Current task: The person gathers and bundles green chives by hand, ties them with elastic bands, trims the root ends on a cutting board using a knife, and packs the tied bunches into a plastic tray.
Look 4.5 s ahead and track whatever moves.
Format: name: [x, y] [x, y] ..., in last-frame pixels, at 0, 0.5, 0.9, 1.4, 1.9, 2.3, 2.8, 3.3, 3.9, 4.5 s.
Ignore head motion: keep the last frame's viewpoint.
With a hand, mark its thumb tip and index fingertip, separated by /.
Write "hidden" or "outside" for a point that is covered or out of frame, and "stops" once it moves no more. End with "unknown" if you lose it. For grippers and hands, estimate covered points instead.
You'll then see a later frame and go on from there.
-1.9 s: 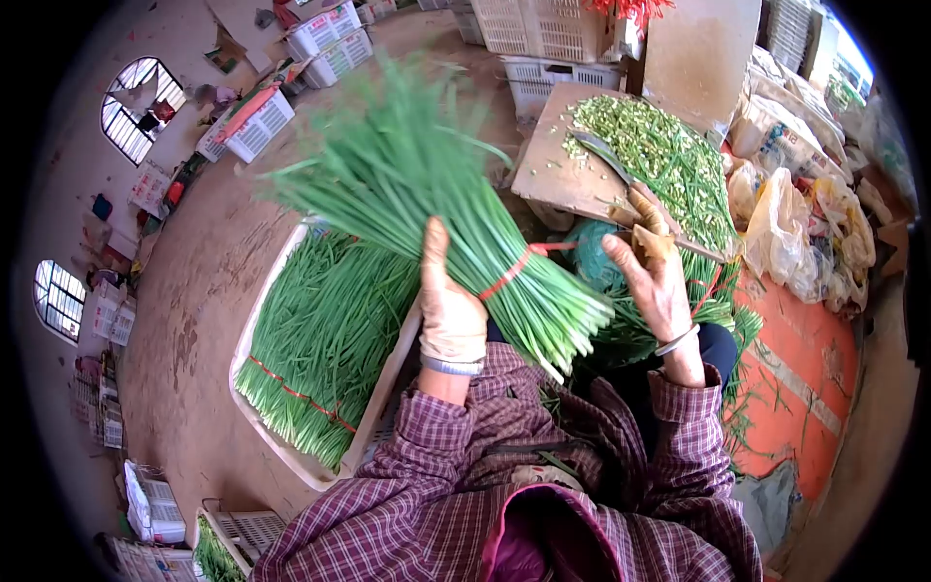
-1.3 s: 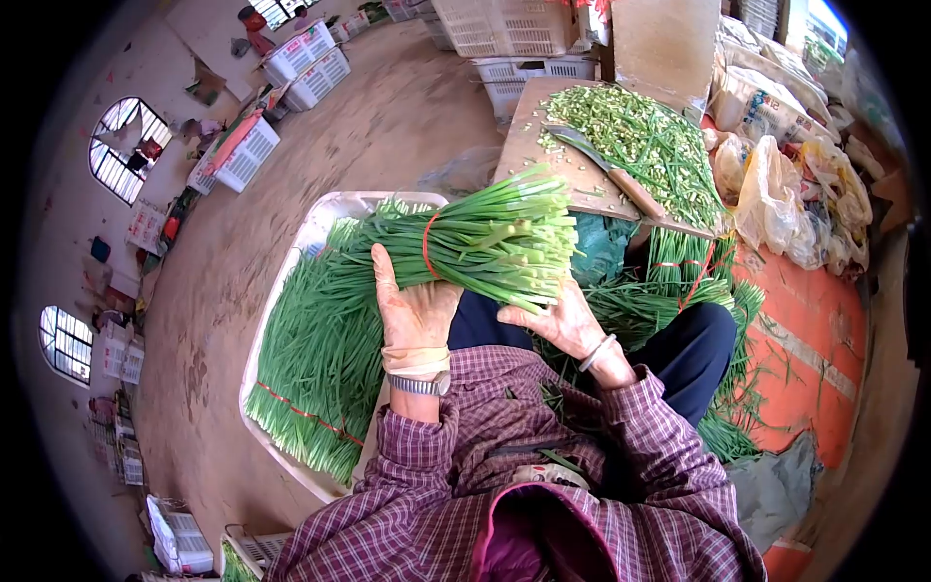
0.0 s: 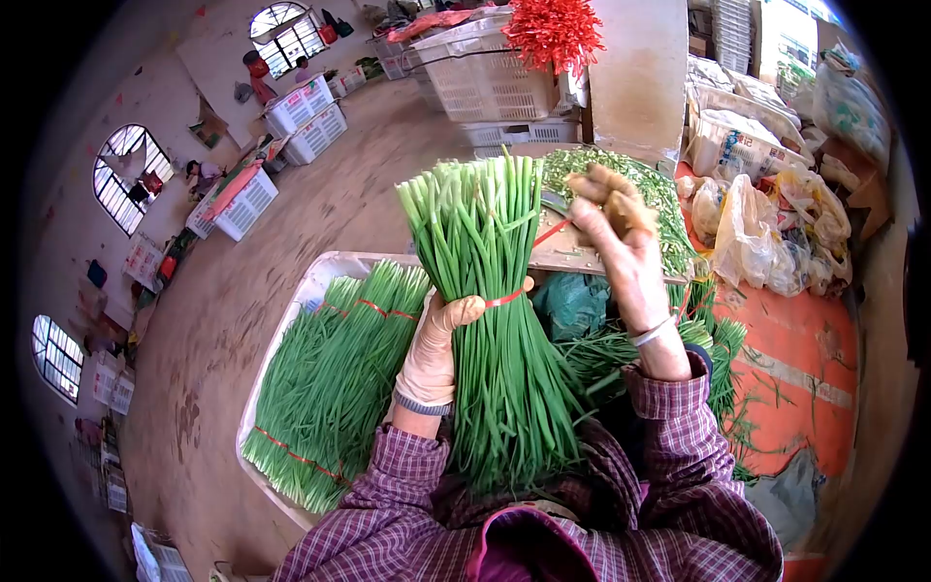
chive bunch tied with red band: [498, 323] [431, 353] [454, 405] [468, 408] [473, 414] [473, 414] [473, 412] [444, 427] [427, 415] [405, 400]
left hand: [459, 292]/[484, 269] [416, 323]/[461, 302] [449, 415]/[485, 379] [464, 398]/[490, 364] [473, 408]/[489, 362] [478, 407]/[503, 392] [474, 401]/[503, 384] [454, 397]/[484, 398] [434, 386]/[461, 385] [413, 368]/[438, 360]
right hand: [575, 208]/[580, 178] [515, 293]/[529, 288] [496, 319]/[500, 306] [540, 316]/[548, 315] [580, 279]/[583, 274] [520, 339]/[528, 337] [582, 282]/[588, 282] [587, 276]/[591, 278] [524, 365]/[535, 369] [517, 380]/[530, 383]

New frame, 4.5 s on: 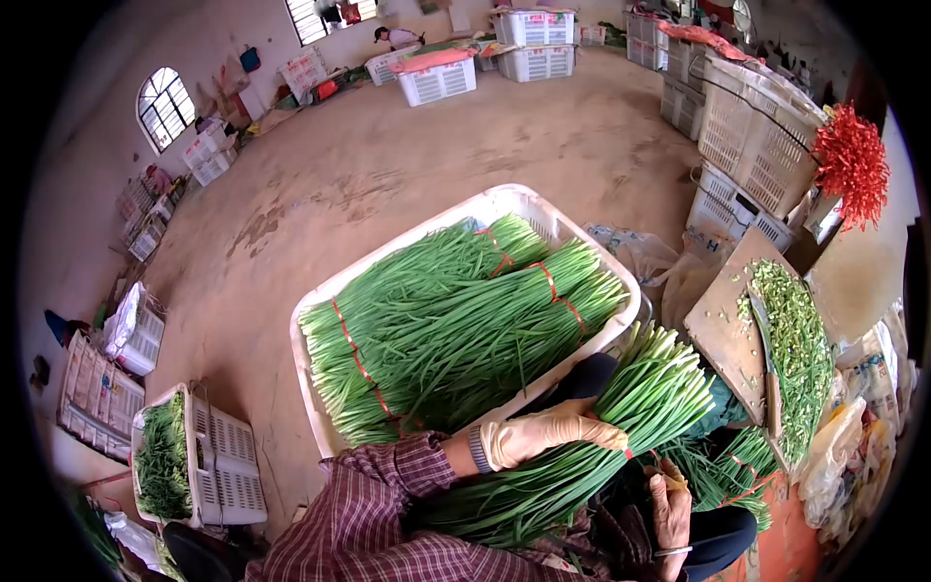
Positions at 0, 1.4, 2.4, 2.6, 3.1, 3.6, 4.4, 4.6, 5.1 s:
chive bunch tied with red band: [582, 454] [682, 495] [463, 249] [484, 257] [468, 249] [461, 242] stops
left hand: [621, 437]/[633, 431] [673, 562]/[720, 430] [488, 244]/[480, 194] [510, 261]/[503, 222] [500, 263]/[492, 229] [474, 258]/[468, 233] [680, 371]/[701, 340] [668, 375]/[687, 345] [694, 435]/[723, 388]
right hand: [655, 475]/[649, 474] [743, 527]/[736, 455] [653, 434]/[646, 438] [662, 430]/[654, 435] [654, 458]/[653, 452] [728, 559]/[724, 559] outside outside outside

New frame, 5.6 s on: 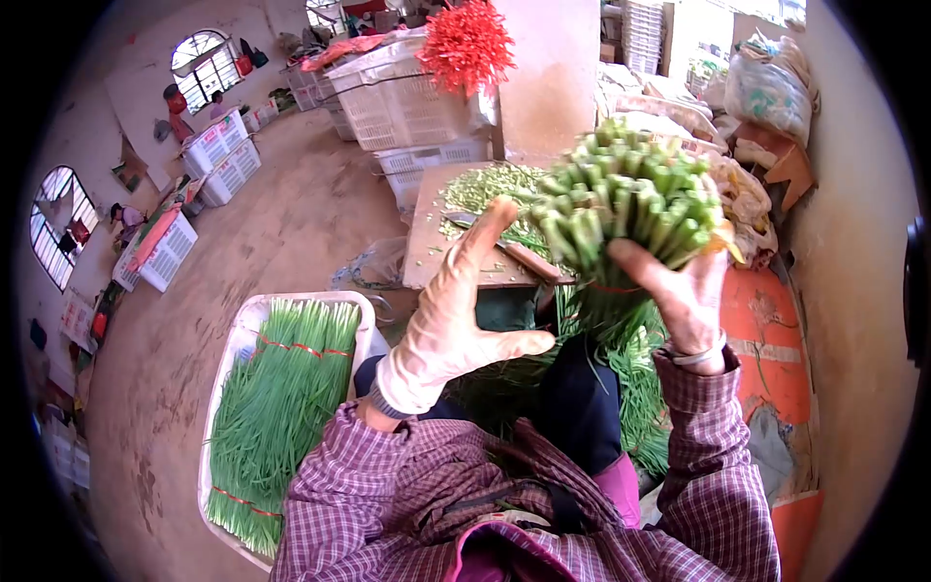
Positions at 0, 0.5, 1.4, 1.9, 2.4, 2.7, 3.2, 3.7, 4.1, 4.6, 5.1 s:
chive bunch tied with red band: [617, 269] [412, 265] [229, 340] [263, 484] [234, 461] [263, 455] [294, 462] [275, 421] [348, 354] [336, 361] [378, 411]
left hand: [545, 343]/[504, 209] [469, 280]/[428, 204] [379, 315]/[337, 184] [414, 434]/[425, 391] [417, 434]/[423, 401] [417, 436]/[419, 404] [415, 439]/[423, 408] [402, 440]/[429, 407] [381, 426]/[387, 386] [333, 384]/[342, 358] [368, 449]/[367, 429]
right hand: [609, 251]/[665, 170] [431, 226]/[458, 166] [477, 232]/[484, 228] [470, 347]/[471, 358] [482, 392]/[478, 395] [439, 387]/[439, 402] [452, 401]/[441, 400] [473, 418]/[436, 410] [481, 417]/[441, 386] [445, 424]/[460, 417] [451, 438]/[443, 422]

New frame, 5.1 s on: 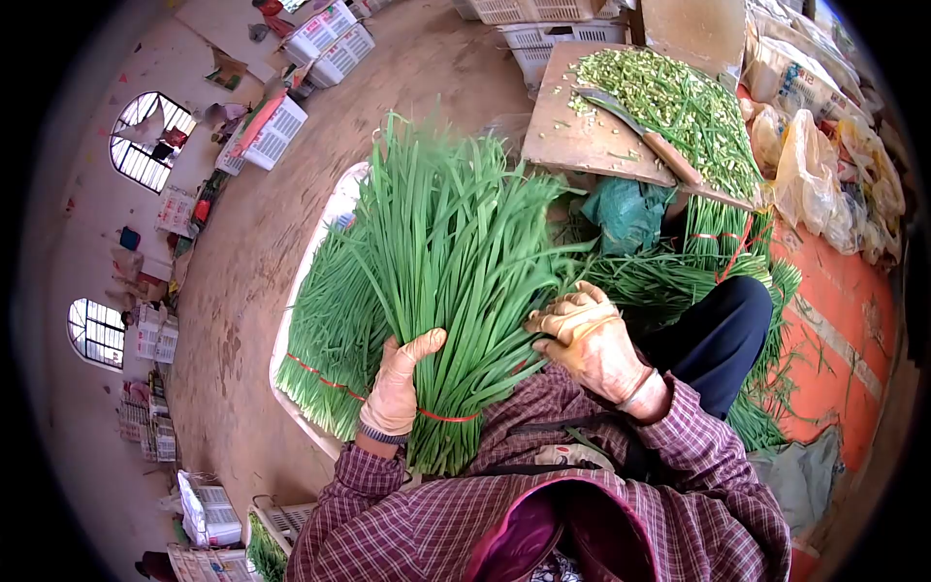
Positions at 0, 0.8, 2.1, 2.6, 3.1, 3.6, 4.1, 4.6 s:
chive bunch tied with red band: [451, 298] [481, 286] [481, 286] [484, 285] [490, 287] [537, 284] [534, 290] [478, 283]
left hand: [438, 337]/[447, 313] [477, 341]/[472, 308] [468, 338]/[468, 314] [471, 336]/[470, 310] [481, 339]/[474, 303] [520, 355]/[509, 322] [522, 357]/[510, 318] [464, 332]/[464, 307]
right hand: [537, 342]/[534, 322] [555, 228]/[554, 228] [585, 239]/[605, 260] [568, 241]/[596, 270] [689, 172]/[655, 174] [576, 101]/[577, 100] [583, 100]/[569, 93] [576, 286]/[597, 283]

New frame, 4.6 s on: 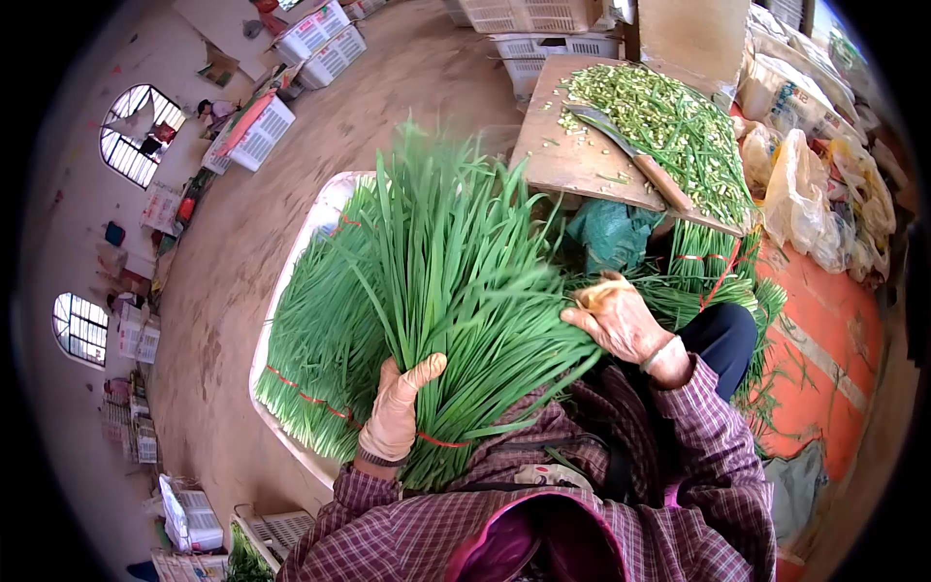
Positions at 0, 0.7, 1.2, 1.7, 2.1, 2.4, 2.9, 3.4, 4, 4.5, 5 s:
chive bunch tied with red band: [458, 313] [495, 250] [536, 264] [455, 277] [459, 316] [461, 314] [468, 317] [470, 317] [474, 322] stops
left hand: [443, 364]/[444, 335] [492, 301]/[477, 227] [451, 280]/[491, 258] [452, 323]/[452, 270] [440, 343]/[443, 309] [447, 338]/[449, 306] [450, 339]/[453, 306] [450, 338]/[455, 305] [454, 337]/[458, 309] [462, 340]/[467, 305] [464, 339]/[468, 307]
right hand: [559, 316]/[580, 312] [508, 369]/[527, 305] [542, 332]/[520, 290] [497, 285]/[497, 260] [580, 269]/[582, 268] [707, 222]/[704, 214] [545, 262]/[543, 241] [541, 269]/[543, 248] [550, 279]/[547, 274] stops

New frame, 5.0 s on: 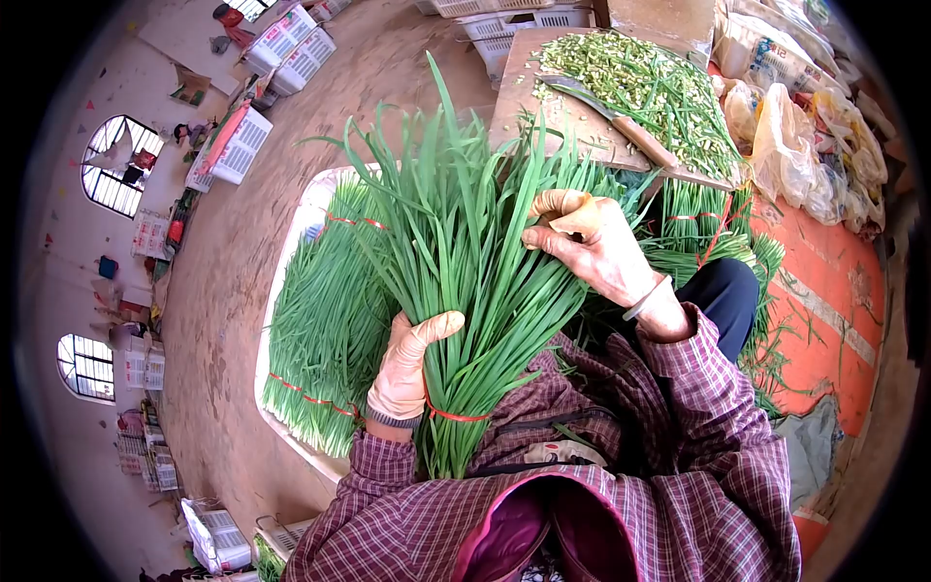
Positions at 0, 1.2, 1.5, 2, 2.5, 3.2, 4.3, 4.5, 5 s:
chive bunch tied with red band: [468, 298] [482, 300] [490, 303] [509, 311] [512, 315] [491, 308] [488, 284] [446, 214] [479, 257]
left hand: [455, 318]/[458, 286] [494, 317]/[480, 282] [493, 320]/[484, 285] [514, 319]/[492, 292] [517, 320]/[494, 296] [495, 311]/[492, 284] [448, 231]/[464, 193] [444, 280]/[471, 248] [394, 305]/[430, 162]
right hand: [533, 243]/[537, 245] [484, 270]/[483, 268] [533, 210]/[534, 215] [452, 291]/[473, 287] [452, 291]/[475, 281] [562, 176]/[538, 172] [519, 294]/[467, 262] [509, 276]/[504, 171] [499, 259]/[482, 195]

